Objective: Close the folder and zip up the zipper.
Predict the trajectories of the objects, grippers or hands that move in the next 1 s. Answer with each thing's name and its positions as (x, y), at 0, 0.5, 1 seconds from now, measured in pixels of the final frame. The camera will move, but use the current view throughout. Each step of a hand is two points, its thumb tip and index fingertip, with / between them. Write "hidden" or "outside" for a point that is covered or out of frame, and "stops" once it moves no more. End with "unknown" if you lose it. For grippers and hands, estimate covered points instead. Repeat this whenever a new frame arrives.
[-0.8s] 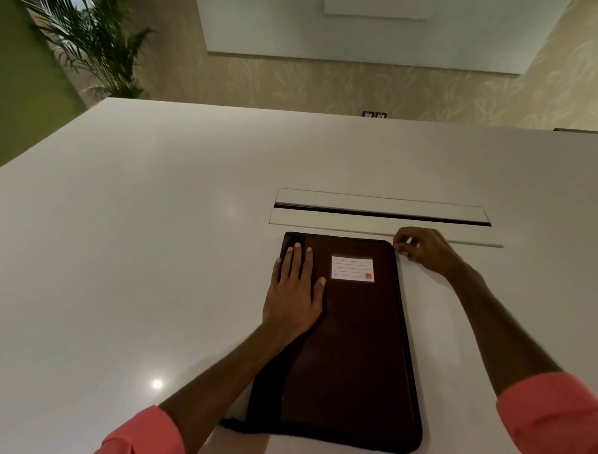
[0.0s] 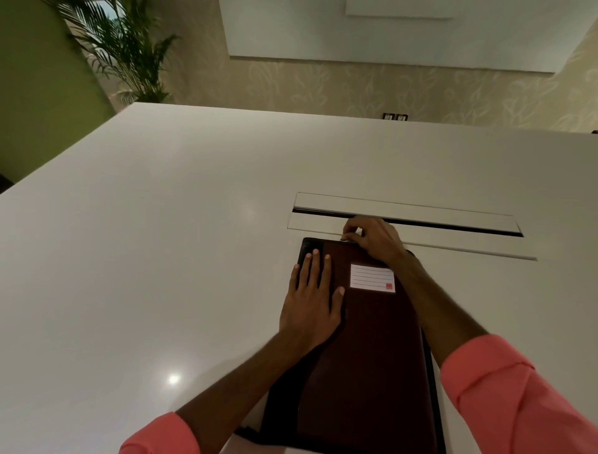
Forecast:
small metal zipper pull: (343, 240) (313, 236) hidden
right hand: (346, 234)/(348, 234) (317, 229)/(318, 231) (336, 238)/(326, 223)

